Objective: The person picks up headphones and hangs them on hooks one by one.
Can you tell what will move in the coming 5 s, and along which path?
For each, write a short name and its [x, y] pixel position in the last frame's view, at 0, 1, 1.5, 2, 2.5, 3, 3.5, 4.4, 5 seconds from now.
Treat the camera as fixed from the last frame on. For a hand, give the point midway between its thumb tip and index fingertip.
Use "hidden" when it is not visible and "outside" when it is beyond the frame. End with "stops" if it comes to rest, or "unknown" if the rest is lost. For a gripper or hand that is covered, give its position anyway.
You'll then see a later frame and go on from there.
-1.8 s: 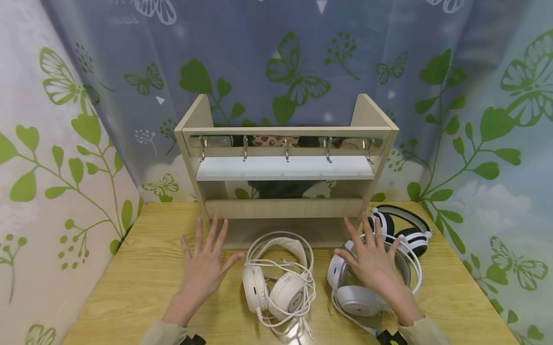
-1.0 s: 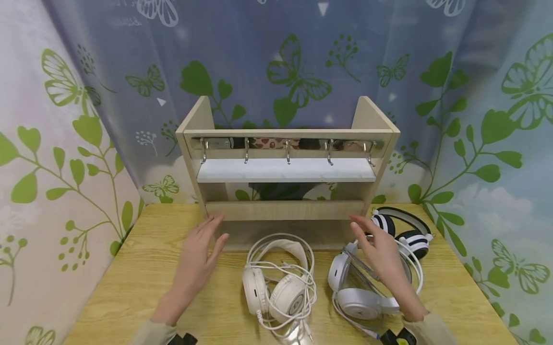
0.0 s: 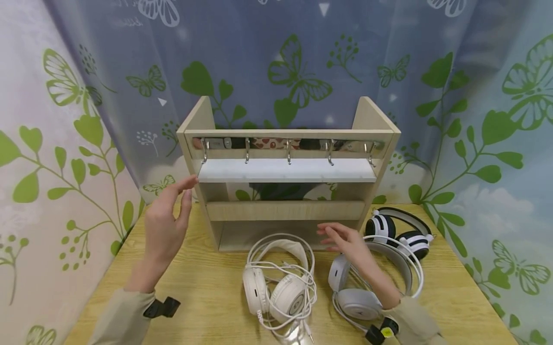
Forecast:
left hand: [197, 185] [194, 149] [200, 139] stops
right hand: [320, 224] [313, 227] [310, 228] [308, 228] [306, 229] [303, 233] [302, 237] [298, 237] [298, 234]

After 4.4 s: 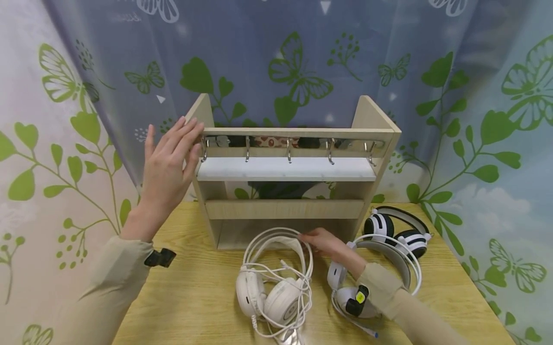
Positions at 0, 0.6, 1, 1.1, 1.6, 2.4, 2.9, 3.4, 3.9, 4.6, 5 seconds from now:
cream headphones with tangled cream cable: [275, 279] [274, 279] [275, 281] [275, 281] [278, 284] [279, 287] [279, 288] [281, 279] [282, 272] [282, 263] [281, 254]
right hand: [297, 236] [298, 232] [300, 233] [300, 232] [299, 231] [298, 232] [299, 233] [304, 226] [305, 223] [305, 215] [305, 208]

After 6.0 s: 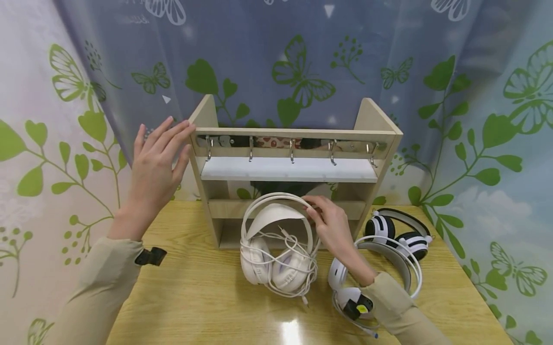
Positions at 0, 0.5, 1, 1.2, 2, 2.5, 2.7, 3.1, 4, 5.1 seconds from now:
cream headphones with tangled cream cable: [277, 246] [275, 243] [270, 239] [268, 238] [257, 233] [247, 230] [242, 229] [235, 226] [218, 225] [208, 218]
right hand: [303, 202] [301, 199] [295, 194] [294, 193] [283, 188] [273, 184] [269, 182] [263, 179] [250, 175] [241, 169]

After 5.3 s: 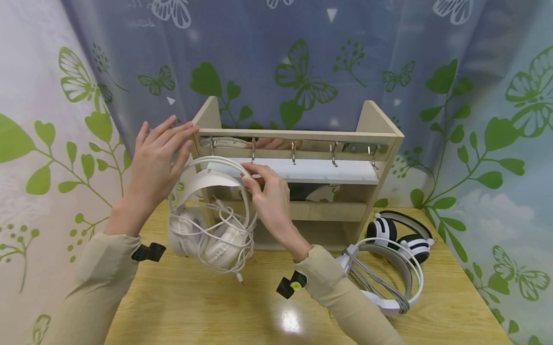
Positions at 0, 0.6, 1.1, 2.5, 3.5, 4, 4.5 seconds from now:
right hand: [243, 170] [242, 169] [244, 168] [261, 175] [299, 180] [320, 186] [345, 191]

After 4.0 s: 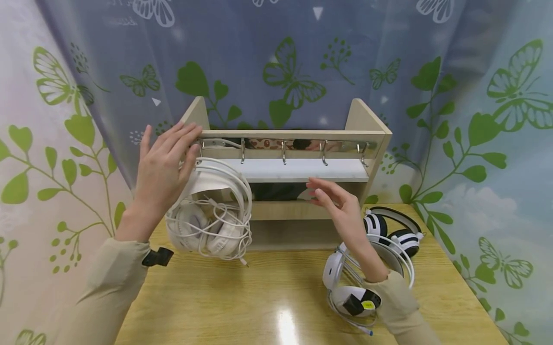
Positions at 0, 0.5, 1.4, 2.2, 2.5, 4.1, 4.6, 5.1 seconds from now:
right hand: [311, 185] [336, 189] [374, 208] [395, 225] [404, 231] [400, 254] [396, 254] [397, 248]

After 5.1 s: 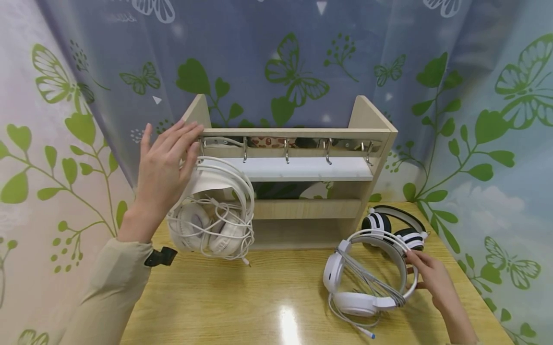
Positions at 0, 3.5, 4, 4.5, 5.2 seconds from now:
white headphones with gray cable: [368, 274] [357, 261] [354, 254] [350, 248] [343, 241]
right hand: [400, 247] [376, 218] [374, 212] [372, 205] [365, 197]

